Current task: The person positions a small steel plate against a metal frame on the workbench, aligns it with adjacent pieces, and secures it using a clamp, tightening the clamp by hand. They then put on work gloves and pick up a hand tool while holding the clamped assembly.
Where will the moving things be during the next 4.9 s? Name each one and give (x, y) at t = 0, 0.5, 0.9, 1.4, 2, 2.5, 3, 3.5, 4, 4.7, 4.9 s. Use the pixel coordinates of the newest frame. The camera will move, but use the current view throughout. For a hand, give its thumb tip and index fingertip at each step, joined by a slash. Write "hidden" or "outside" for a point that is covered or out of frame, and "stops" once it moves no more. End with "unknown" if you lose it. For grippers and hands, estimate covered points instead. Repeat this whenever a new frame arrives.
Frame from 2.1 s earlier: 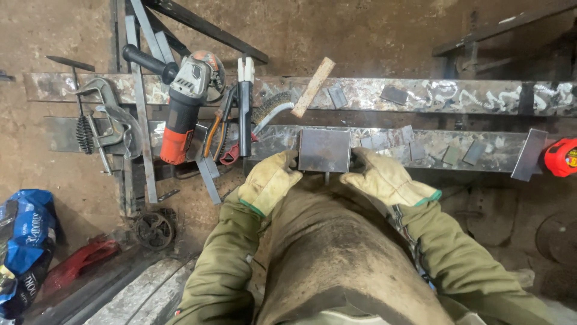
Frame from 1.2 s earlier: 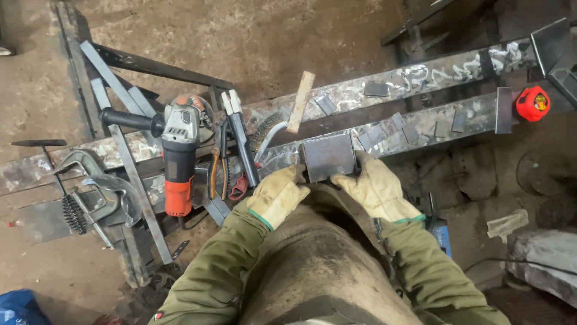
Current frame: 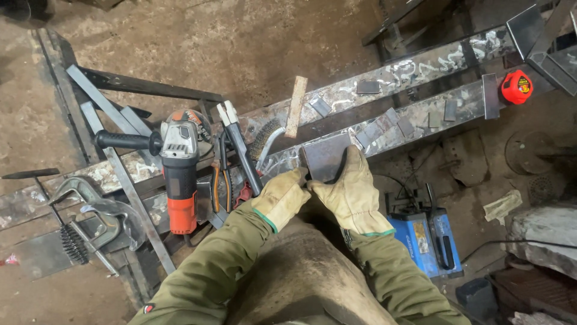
black welding electrode holder with white jaws: (240, 146) (240, 146) (240, 146) (237, 142) (238, 165) (309, 165) (316, 165) (316, 163) (309, 135) (312, 125) (311, 125)
left hand: (303, 196)/(304, 188) (306, 193)/(301, 176) (290, 179)/(273, 180) (267, 163)/(250, 176) (272, 195)/(254, 195) (316, 202)/(298, 196) (321, 195)/(304, 191) (324, 196)/(301, 193) (313, 176)/(300, 164) (304, 161)/(305, 156) (309, 160)/(303, 155)

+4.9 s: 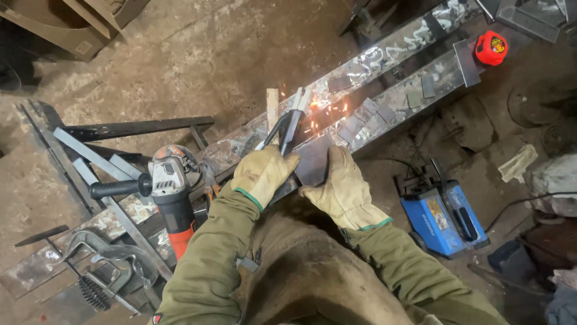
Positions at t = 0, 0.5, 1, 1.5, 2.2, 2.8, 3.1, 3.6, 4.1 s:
black welding electrode holder with white jaws: (293, 125) (291, 126) (296, 135) (304, 157) (305, 156) (304, 158) (304, 155) (286, 162) (269, 177)
left hand: (291, 161)/(286, 157) (294, 153)/(276, 133) (294, 178)/(287, 170) (301, 198)/(298, 193) (308, 190)/(293, 184) (301, 193)/(290, 189) (292, 192)/(300, 178) (293, 200)/(275, 200) (280, 214)/(265, 214)

